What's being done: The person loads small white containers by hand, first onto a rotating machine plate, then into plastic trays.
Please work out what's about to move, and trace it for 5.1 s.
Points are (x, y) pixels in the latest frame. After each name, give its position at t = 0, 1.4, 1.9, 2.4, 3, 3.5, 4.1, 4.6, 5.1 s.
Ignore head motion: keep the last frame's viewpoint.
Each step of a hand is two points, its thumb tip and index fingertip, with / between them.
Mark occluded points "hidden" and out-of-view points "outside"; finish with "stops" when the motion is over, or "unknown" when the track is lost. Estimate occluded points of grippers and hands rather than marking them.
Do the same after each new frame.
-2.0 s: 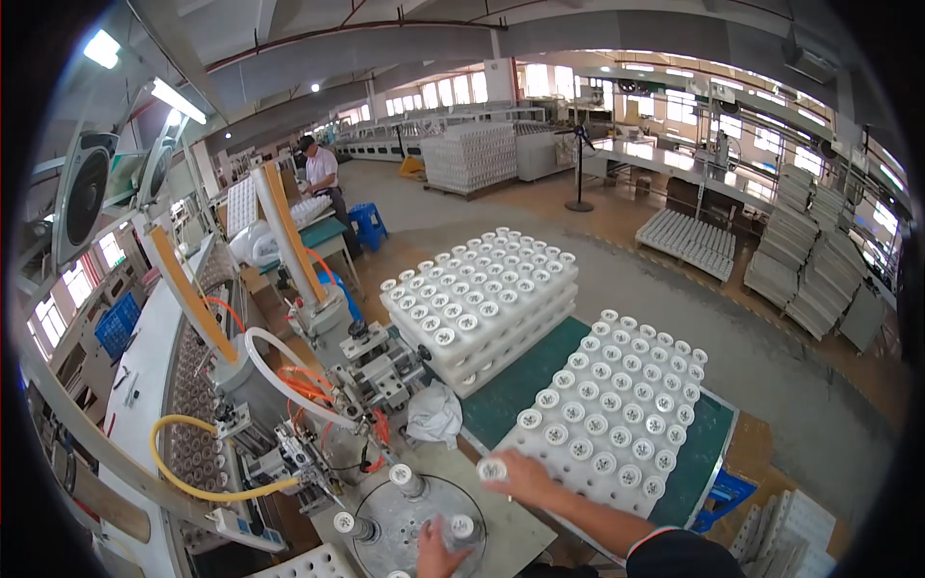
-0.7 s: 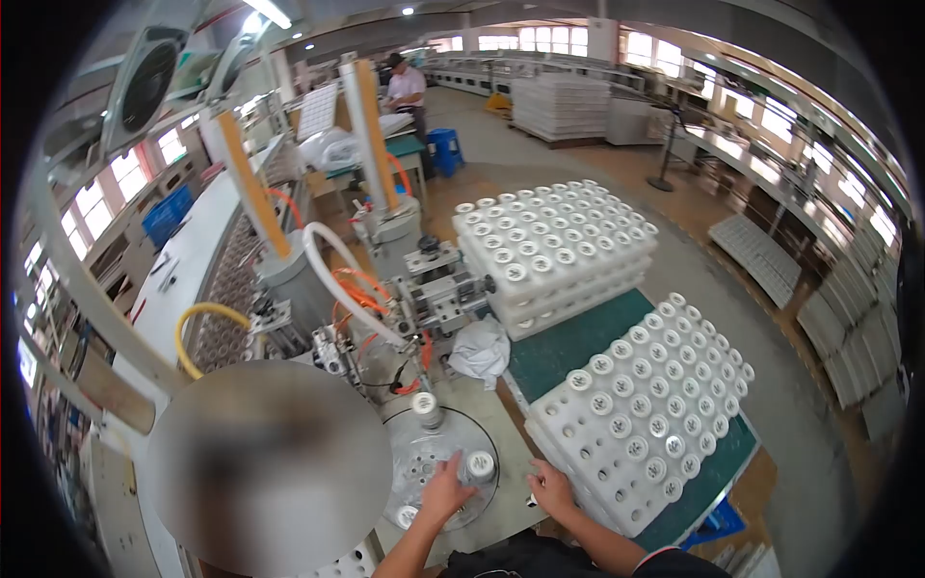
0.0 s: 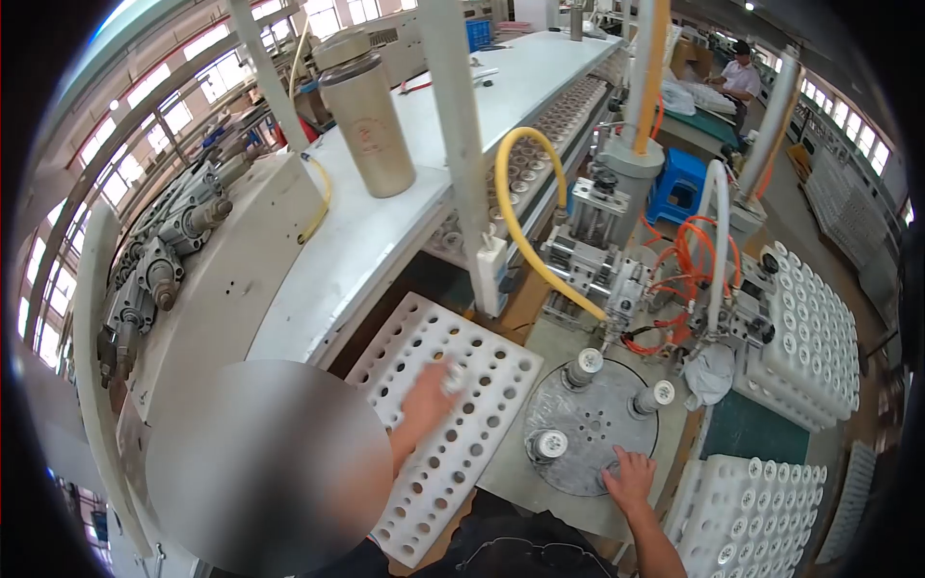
small white container: (454, 379) (409, 298) stops
small white container: (552, 444) (620, 474) hidden hidden hidden hidden hidden hidden hidden
small white container: (590, 360) (590, 360) (590, 360) (556, 404) (428, 308) stops
small white container: (663, 392) (663, 392) (663, 392) (663, 392) (663, 392) (663, 392) (609, 465) hidden hidden
small white container: (613, 471) (616, 362) (616, 362) (616, 362) (616, 362) (616, 362) (616, 362) (616, 362) (540, 398)
small white container: hidden (768, 520) (697, 394) stops
small white container: hidden hidden hidden (614, 471) (665, 393) stops
small white container: hidden hidden hidden hidden hidden (735, 527) (627, 476) (664, 394) (664, 394)
small white container: hidden hidden hidden hidden hidden hidden hidden (647, 528) (619, 471)
left hand: (463, 394)/(455, 359) (632, 485)/(649, 469) (636, 461)/(646, 441) (547, 424)/(560, 388) (424, 334)/(420, 300) (612, 487)/(635, 456) (605, 477)/(619, 464) (649, 464)/(659, 443) (539, 415)/(550, 379)
right hand: (610, 470)/(617, 449) (700, 545)/(727, 532) (617, 506)/(648, 484) (617, 466)/(629, 441) (675, 529)/(690, 518) (726, 526)/(751, 520) (619, 484)/(646, 464) (661, 507)/(679, 495) (614, 463)/(628, 440)

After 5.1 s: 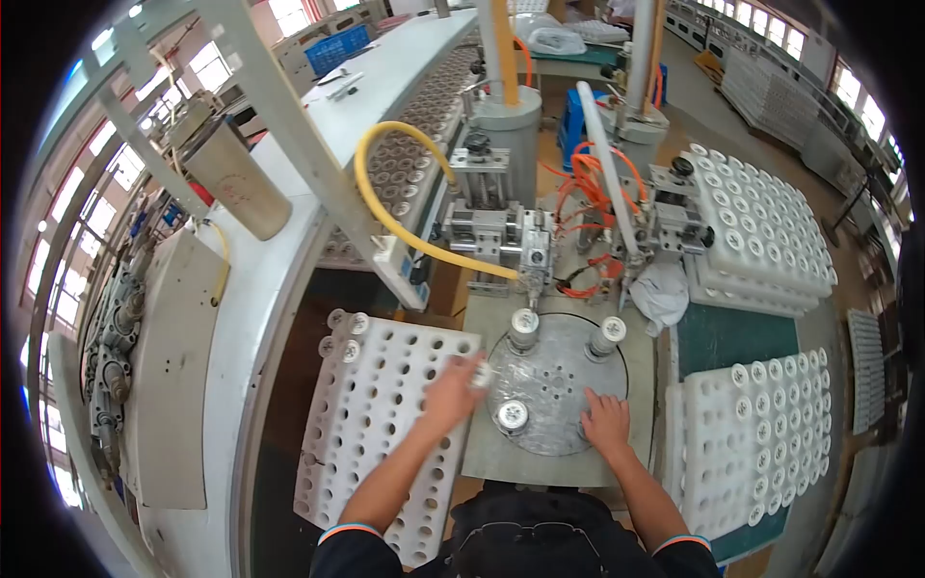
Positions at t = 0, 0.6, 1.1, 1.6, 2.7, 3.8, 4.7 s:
small white container: (481, 374) (380, 325) stops
small white container: (512, 416) (512, 416) (512, 416) (584, 419) hidden hidden hidden
small white container: (525, 321) (525, 321) (525, 321) (525, 321) (570, 404) hidden (407, 331)
small white container: (613, 329) (613, 329) (613, 329) (613, 329) (613, 329) (613, 329) (566, 413)
small white container: (590, 420) (620, 332) stops
small white container: hidden hidden (733, 375) (635, 410) (510, 417) stops
small white container: hidden hidden hidden hidden (616, 418) (527, 333) (527, 333)
small white container: hidden hidden hidden hidden hidden (773, 488) (606, 427)
left hand: (482, 392)/(481, 354) (390, 359)/(372, 320) (586, 439)/(591, 405) (586, 432)/(590, 417) (567, 422)/(575, 392) (517, 407)/(520, 369) (567, 427)/(575, 407)
right hand: (584, 414)/(588, 387) (672, 436)/(684, 422) (724, 384)/(749, 368) (636, 429)/(655, 399) (615, 414)/(626, 386) (752, 493)/(775, 484) (593, 441)/(615, 410)

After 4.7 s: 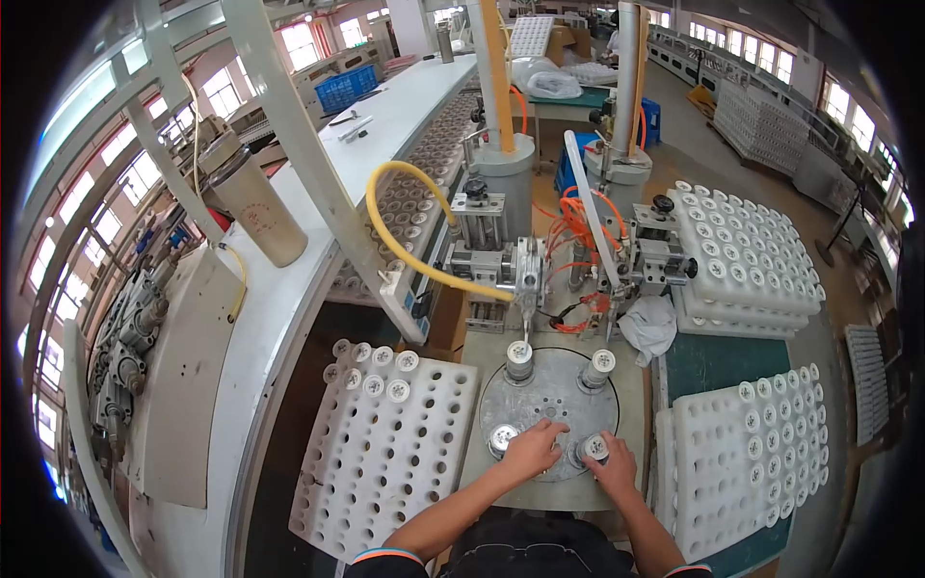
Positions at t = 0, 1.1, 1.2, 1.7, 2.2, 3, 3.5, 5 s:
small white container: (503, 438) (432, 368) stops
small white container: (519, 353) (519, 353) (519, 353) (519, 353) (561, 419) (456, 365) stops
small white container: (603, 361) (603, 361) (603, 361) (603, 361) (603, 361) (603, 361) (518, 418) (450, 396)
small white container: (596, 448) (603, 354) (603, 354) (603, 354) (603, 354) hidden hidden (574, 443)
small white container: hidden (589, 443) (598, 445) (619, 423) stops
small white container: hidden hidden hidden (755, 449) (742, 446) (618, 406) stops
small white container: hidden hidden hidden hidden hidden (625, 497) (586, 444) (567, 355)
left hand: (558, 448)/(565, 429) (437, 381)/(429, 352) (437, 385)/(430, 353) (510, 422)/(513, 389) (559, 437)/(562, 405) (533, 411)/(530, 376) (523, 435)/(520, 402) (573, 456)/(575, 442)
right hand: (585, 464)/(605, 433) (578, 445)/(590, 417) (591, 452)/(606, 428) (752, 457)/(770, 448) (731, 451)/(751, 432) (629, 478)/(648, 457) (585, 438)/(589, 414) (614, 452)/(628, 427)

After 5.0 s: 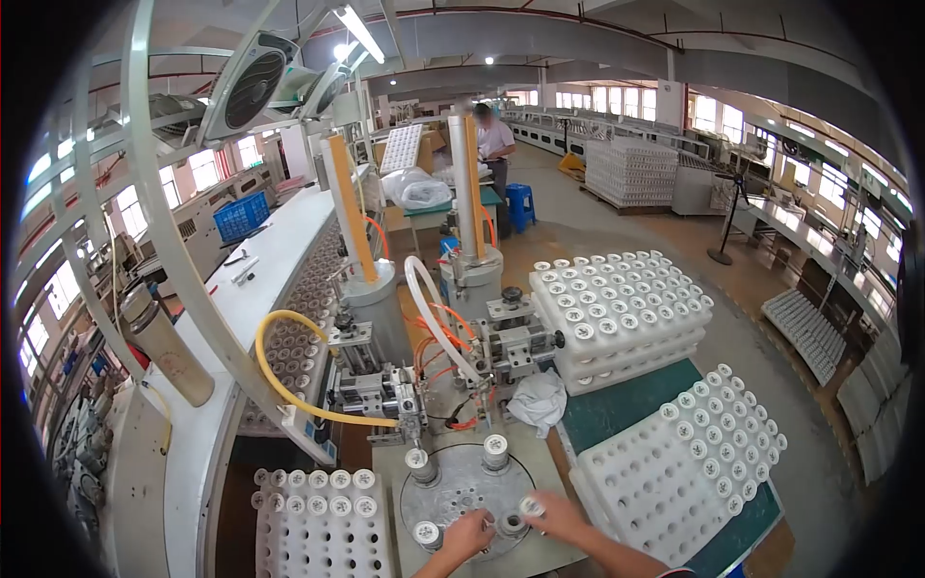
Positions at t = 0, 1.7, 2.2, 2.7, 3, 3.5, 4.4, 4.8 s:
small white container: (426, 533) (256, 526) hidden hidden hidden hidden hidden hidden
small white container: (416, 458) (416, 458) (416, 458) (523, 512) (482, 510) hidden hidden hidden
small white container: (496, 445) (496, 445) (496, 445) (496, 445) (496, 445) (496, 445) (276, 528) hidden
small white container: (532, 506) (486, 442) (486, 442) (486, 442) (486, 442) (486, 442) (486, 442) (493, 472)
small white container: hidden hidden hidden (720, 483) (525, 513) (483, 439) stops
small white container: hidden hidden hidden hidden hidden hidden (503, 524) (526, 495)
left hand: (489, 531)/(488, 519) (263, 534)/(242, 516) (275, 522)/(251, 507) (524, 531)/(529, 503) (482, 520)/(485, 505) (509, 525)/(511, 494) (286, 539)/(265, 520) (352, 547)/(319, 520)
right hand: (526, 518)/(534, 493) (516, 521)/(515, 501) (702, 490)/(717, 475) (713, 491)/(732, 468) (534, 526)/(534, 500) (546, 537)/(550, 521) (494, 526)/(488, 505) (683, 460)/(696, 445)

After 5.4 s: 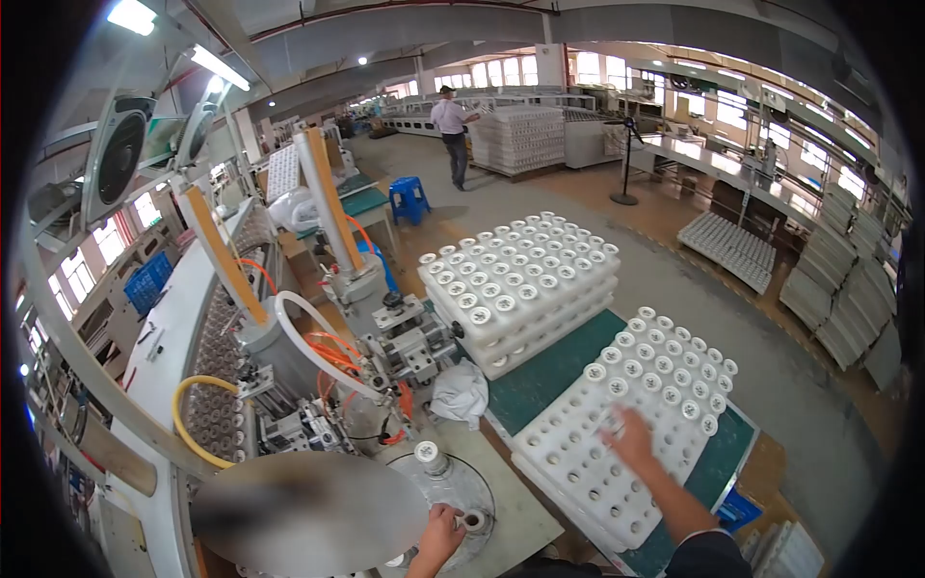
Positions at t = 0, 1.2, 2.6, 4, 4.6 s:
small white container: (408, 452) (408, 452) (461, 527) hidden hidden
small white container: (426, 452) (426, 452) (426, 452) (426, 452) outside
small white container: (613, 425) (377, 479) stops
small white container: hidden (449, 531) (348, 482) stops
small white container: hidden hidden (588, 370) (398, 465) (398, 465)
left hand: (465, 528)/(461, 514) (386, 572)/(363, 550) (468, 535)/(464, 523) (437, 533)/(429, 509) outside/(295, 577)
right hand: (594, 439)/(606, 412) (454, 525)/(436, 510) (573, 391)/(585, 368) (451, 561)/(446, 545) (436, 541)/(421, 521)

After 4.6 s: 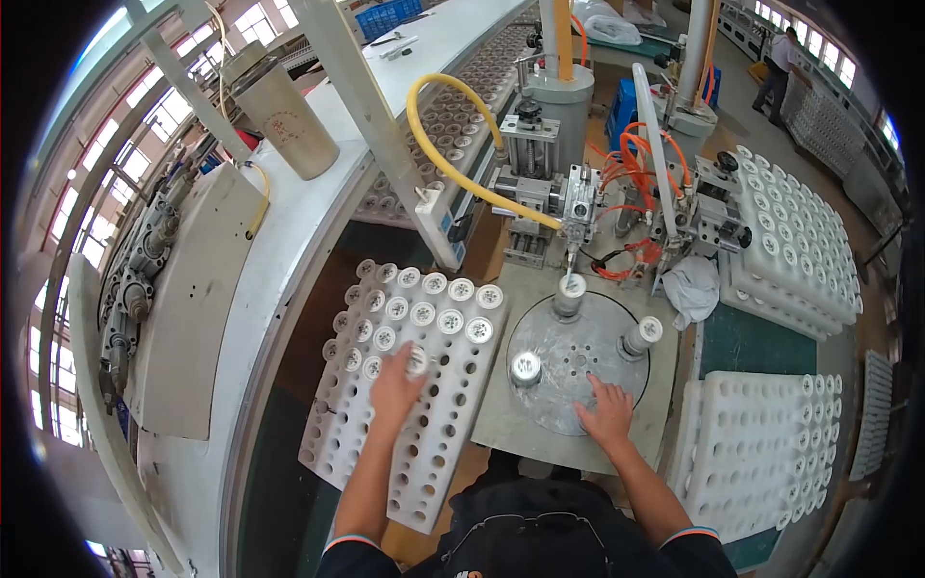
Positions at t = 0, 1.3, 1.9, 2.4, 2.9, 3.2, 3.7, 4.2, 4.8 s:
small white container: (526, 367) (626, 417) hidden hidden hidden hidden hidden hidden hidden
small white container: (572, 285) (572, 285) (596, 405) (435, 358) hidden hidden hidden hidden hidden
small white container: (650, 329) (650, 329) (650, 329) (650, 329) (650, 329) (650, 329) (660, 413) (570, 409) hidden
small white container: (593, 409) (620, 405) (620, 405) (620, 405) (620, 405) (620, 405) (620, 405) (620, 405) (639, 403)
small white container: hidden (810, 486) (678, 402) (650, 307) stops
small white container: hidden hidden hidden (620, 406) (645, 314) stops
small white container: hidden hidden hidden hidden hidden hidden (805, 440) (660, 360) (660, 360)
left hand: (433, 378)/(417, 343) (643, 426)/(646, 414) (591, 425)/(598, 389) (443, 377)/(430, 346) (441, 387)/(423, 342) (462, 400)/(451, 364) (629, 423)/(636, 402) (558, 411)/(562, 395) (610, 421)/(626, 389)
right hand: (583, 404)/(591, 376) (785, 494)/(802, 487) (644, 407)/(658, 377) (568, 394)/(581, 361) (584, 420)/(601, 389) (781, 440)/(798, 433) (799, 442)/(817, 431) (575, 431)/(580, 400) (634, 422)/(641, 406)

